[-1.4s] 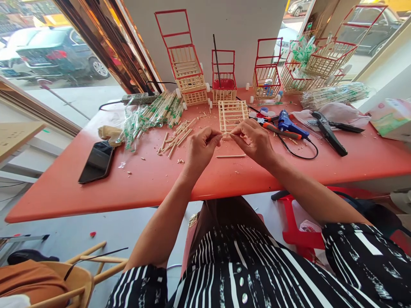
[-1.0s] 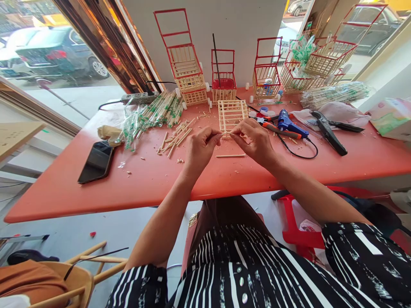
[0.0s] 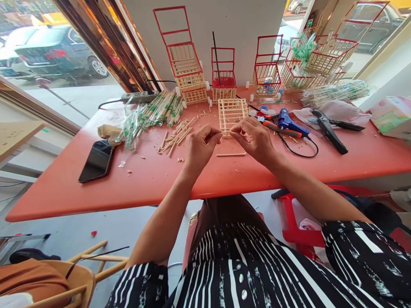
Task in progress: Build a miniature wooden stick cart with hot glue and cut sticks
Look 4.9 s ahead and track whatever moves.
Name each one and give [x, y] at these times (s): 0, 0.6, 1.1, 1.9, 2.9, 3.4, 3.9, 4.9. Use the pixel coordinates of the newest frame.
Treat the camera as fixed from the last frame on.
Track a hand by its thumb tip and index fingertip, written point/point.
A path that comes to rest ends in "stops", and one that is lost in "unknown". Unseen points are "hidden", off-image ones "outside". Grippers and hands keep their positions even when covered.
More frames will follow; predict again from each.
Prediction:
right hand: [229, 133]/[233, 137] [229, 134]/[232, 139] [231, 134]/[232, 140] [230, 134]/[231, 141] [229, 135]/[227, 138] [229, 136]/[225, 138] [228, 136]/[224, 138] [229, 134]/[227, 136]

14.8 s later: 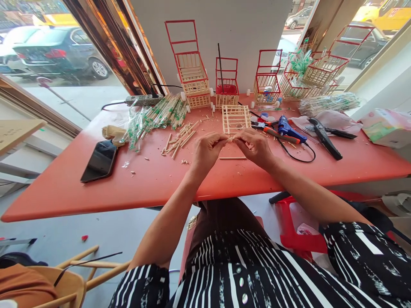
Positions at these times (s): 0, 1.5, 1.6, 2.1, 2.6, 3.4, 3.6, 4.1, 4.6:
short wooden stick: [231, 138] [236, 130] [236, 130] [235, 130] [235, 130] [235, 132] stops
left hand: [226, 140]/[231, 142] [233, 131]/[235, 135] [232, 132]/[234, 136] [231, 133]/[232, 135] [229, 134]/[233, 131] [229, 135]/[235, 137] [228, 135]/[234, 133] [228, 136]/[234, 136] [228, 134]/[230, 139]
right hand: [234, 139]/[232, 144] [238, 131]/[240, 136] [237, 131]/[239, 137] [237, 132]/[239, 139] stops

